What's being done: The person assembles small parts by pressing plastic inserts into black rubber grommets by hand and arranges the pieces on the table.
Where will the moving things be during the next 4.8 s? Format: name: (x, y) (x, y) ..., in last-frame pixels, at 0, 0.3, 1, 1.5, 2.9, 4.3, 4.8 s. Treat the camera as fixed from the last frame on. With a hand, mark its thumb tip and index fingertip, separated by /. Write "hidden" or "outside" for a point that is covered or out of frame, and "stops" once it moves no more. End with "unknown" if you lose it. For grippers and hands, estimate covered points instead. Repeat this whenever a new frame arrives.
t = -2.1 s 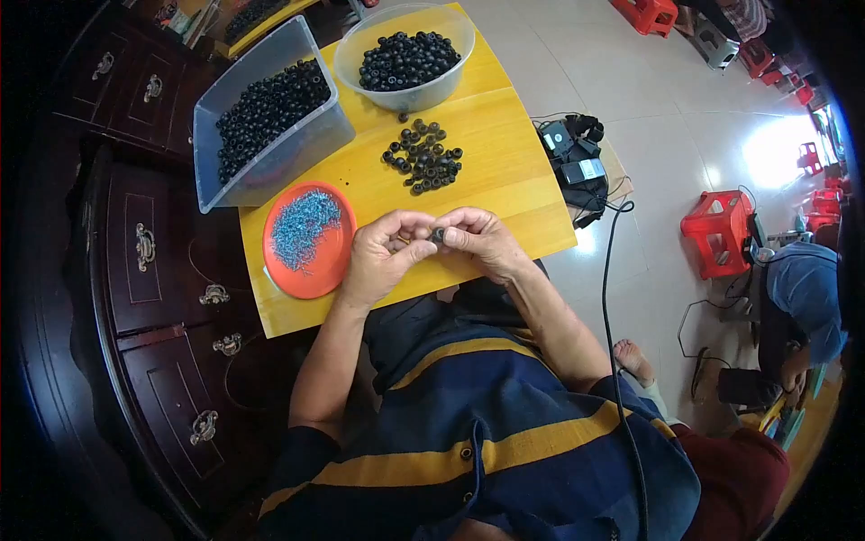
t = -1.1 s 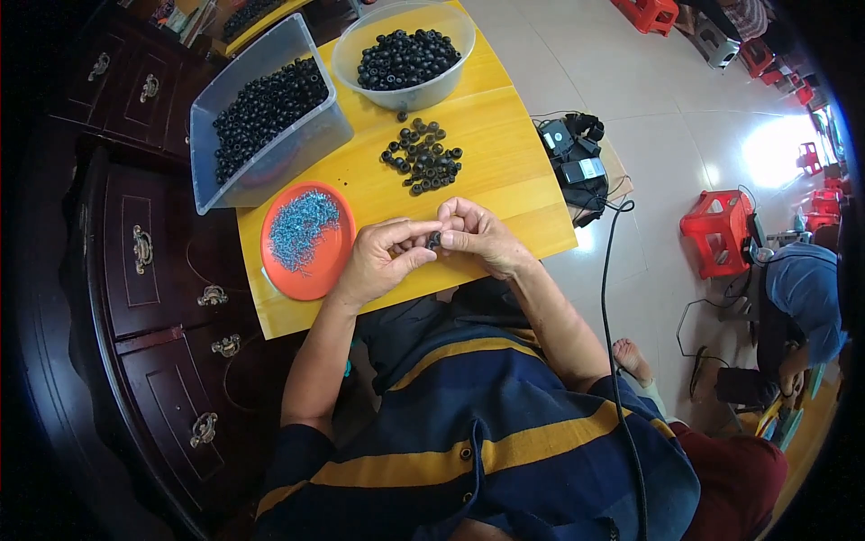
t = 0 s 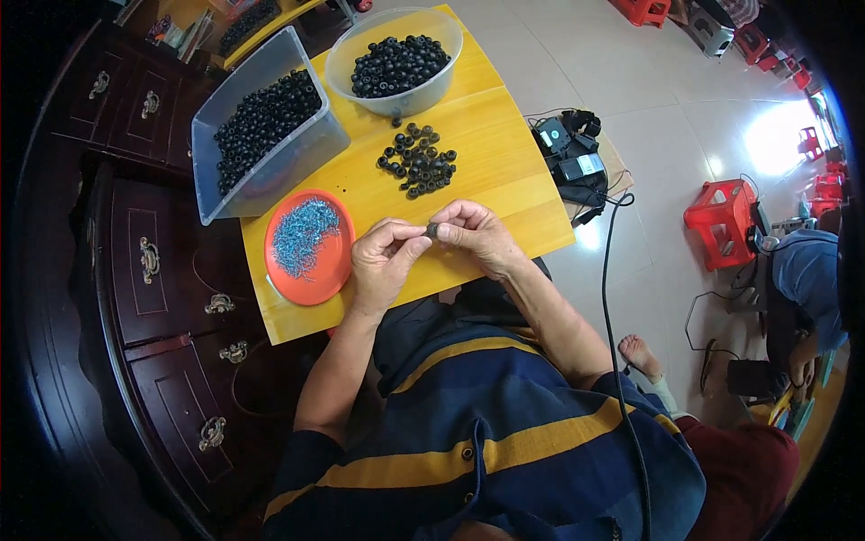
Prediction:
black rubber grommet: (432, 231) (431, 240) (435, 256) (431, 253) (431, 243) stops
left hand: (426, 240)/(424, 232) (428, 250)/(425, 231) (439, 275)/(440, 251) (437, 268)/(434, 247) (441, 257)/(437, 231) (423, 248)/(415, 245) (424, 250)/(416, 246)
right hand: (442, 230)/(436, 222) (439, 234)/(434, 228) (443, 255)/(443, 239) (434, 254)/(435, 239) (433, 235)/(433, 252) (433, 239)/(424, 226) (435, 233)/(429, 239)

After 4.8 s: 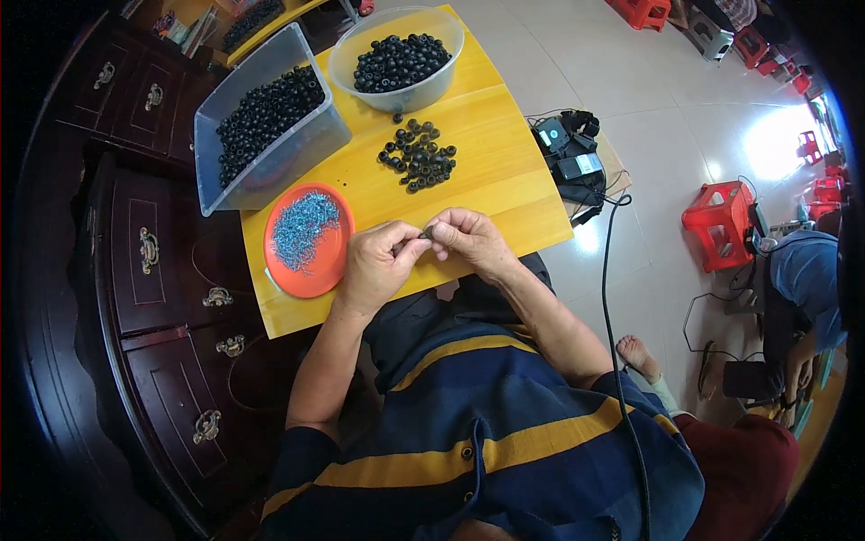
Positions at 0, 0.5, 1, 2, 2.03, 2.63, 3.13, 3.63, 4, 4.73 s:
black rubber grommet: (428, 233) (430, 240) (433, 255) (429, 245) (429, 245) (426, 231) (426, 225) (429, 220) (426, 224) (424, 231)
left hand: (424, 243)/(416, 239) (423, 252)/(414, 246) (432, 274)/(441, 247) (435, 258)/(435, 238) (435, 258)/(435, 238) (426, 246)/(420, 235) (418, 234)/(419, 223) (423, 233)/(425, 220) (418, 234)/(416, 219) (414, 241)/(418, 217)
right hand: (434, 226)/(428, 233) (436, 229)/(433, 239) (435, 249)/(437, 261) (438, 237)/(432, 251) (437, 237)/(432, 251) (432, 228)/(425, 235) (436, 222)/(428, 229) (437, 218)/(430, 227) (434, 222)/(428, 229) (431, 227)/(428, 237)

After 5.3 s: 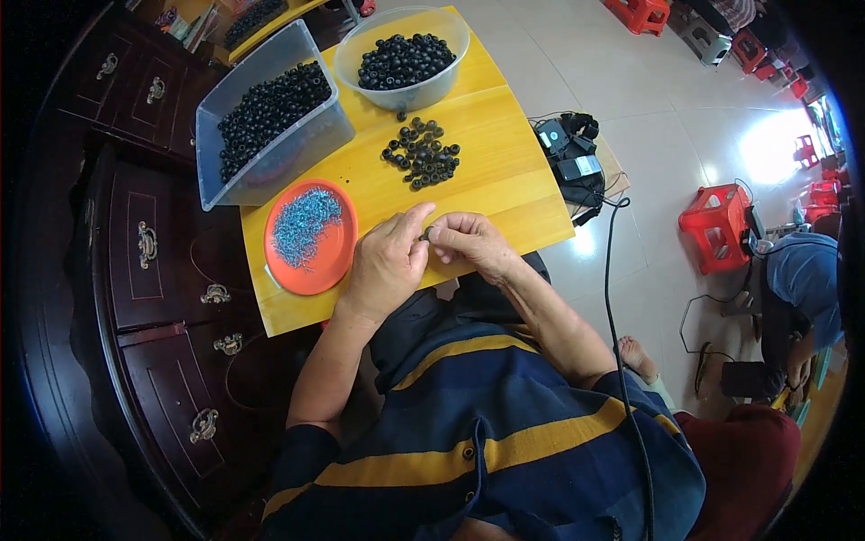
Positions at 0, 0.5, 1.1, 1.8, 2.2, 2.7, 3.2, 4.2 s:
black rubber grommet: (428, 234) (433, 260) (430, 251) (429, 248) (430, 246) (431, 241) (435, 226) (427, 240)
left hand: (418, 241)/(429, 205) (432, 277)/(445, 248) (435, 263)/(438, 238) (430, 260)/(433, 237) (430, 258)/(435, 234) (436, 256)/(442, 230) (429, 240)/(426, 231) (428, 255)/(430, 231)
right hand: (432, 230)/(429, 239) (437, 259)/(435, 268) (433, 246)/(428, 257) (440, 237)/(434, 253) (436, 240)/(436, 253) (438, 235)/(434, 250) (444, 222)/(437, 231) (431, 235)/(432, 250)

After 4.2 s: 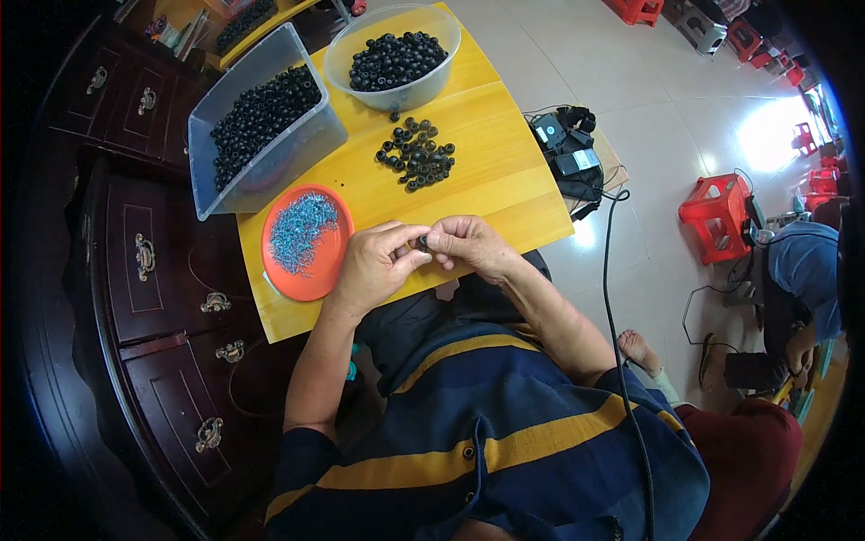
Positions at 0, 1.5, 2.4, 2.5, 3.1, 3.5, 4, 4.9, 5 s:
black rubber grommet: (423, 242) (435, 243) (439, 235) (440, 234) (443, 231) (449, 226) (424, 213) hidden hidden
left hand: (425, 257)/(426, 234) (440, 251)/(442, 233) (439, 241)/(441, 224) (439, 241)/(441, 223) (442, 237)/(447, 219) (449, 233)/(452, 214) (424, 220)/(433, 207) (399, 188)/(394, 167) (413, 199)/(409, 174)
right hand: (427, 237)/(429, 252) (440, 239)/(439, 250) (451, 228)/(440, 236) (451, 228)/(440, 235) (455, 223)/(442, 233) (462, 220)/(447, 229) (457, 230)/(455, 246) (466, 185)/(465, 189) (462, 188)/(463, 193)

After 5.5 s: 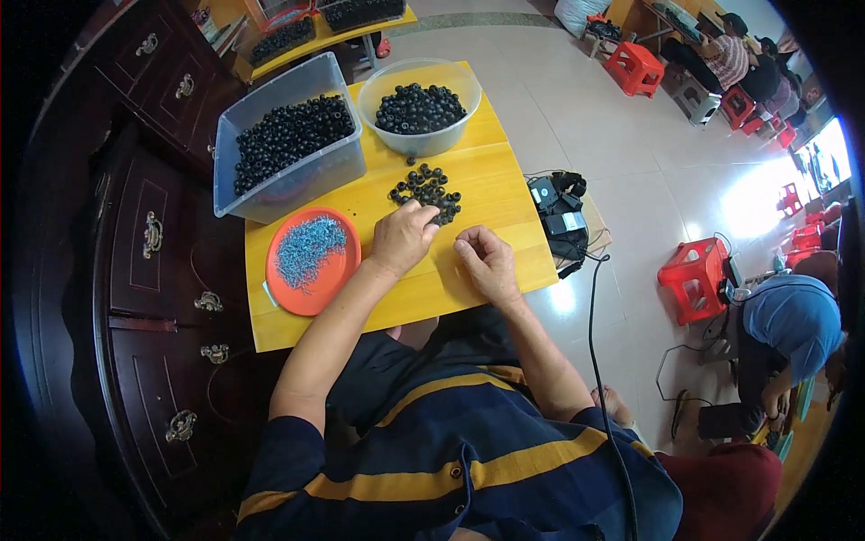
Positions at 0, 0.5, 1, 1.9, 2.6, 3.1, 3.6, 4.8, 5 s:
black rubber grommet: (418, 227) (418, 227) (418, 227) (418, 227) (418, 227) (418, 227) (422, 227) (421, 269) (420, 272)
small blue pin: hidden hidden hidden hidden hidden (385, 287) (413, 281) (413, 265) hidden
left hand: (436, 229)/(435, 213) (393, 148)/(394, 130) (338, 266)/(339, 254) (337, 259)/(337, 254) (313, 262)/(312, 262) (383, 291)/(383, 286) (408, 290)/(410, 286) (409, 271)/(412, 257) (413, 273)/(416, 263)
right hand: (459, 243)/(462, 244) (457, 244)/(460, 246) (459, 243)/(462, 244) (460, 241)/(464, 243) (460, 242)/(463, 243) (442, 238)/(444, 231) (424, 233)/(425, 222) (429, 265)/(421, 259) (427, 266)/(419, 262)

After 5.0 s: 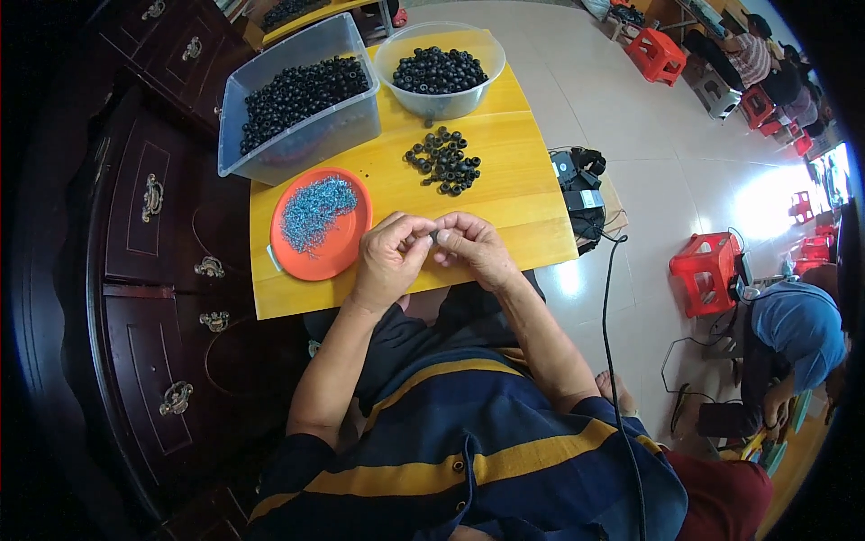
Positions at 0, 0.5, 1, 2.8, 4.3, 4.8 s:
black rubber grommet: (435, 235) (456, 227) (466, 218) (451, 234) (453, 261) (457, 263)
small black plastic insert: hidden hidden (423, 187) (445, 236) hidden hidden
left hand: (427, 236)/(431, 226) (436, 213)/(433, 197) (424, 191)/(420, 186) (443, 244)/(441, 236) (451, 277)/(459, 249) (459, 279)/(464, 250)
right hand: (442, 230)/(433, 226) (464, 225)/(454, 222) (476, 214)/(460, 209) (462, 231)/(450, 228) (456, 254)/(467, 250) (461, 259)/(470, 253)

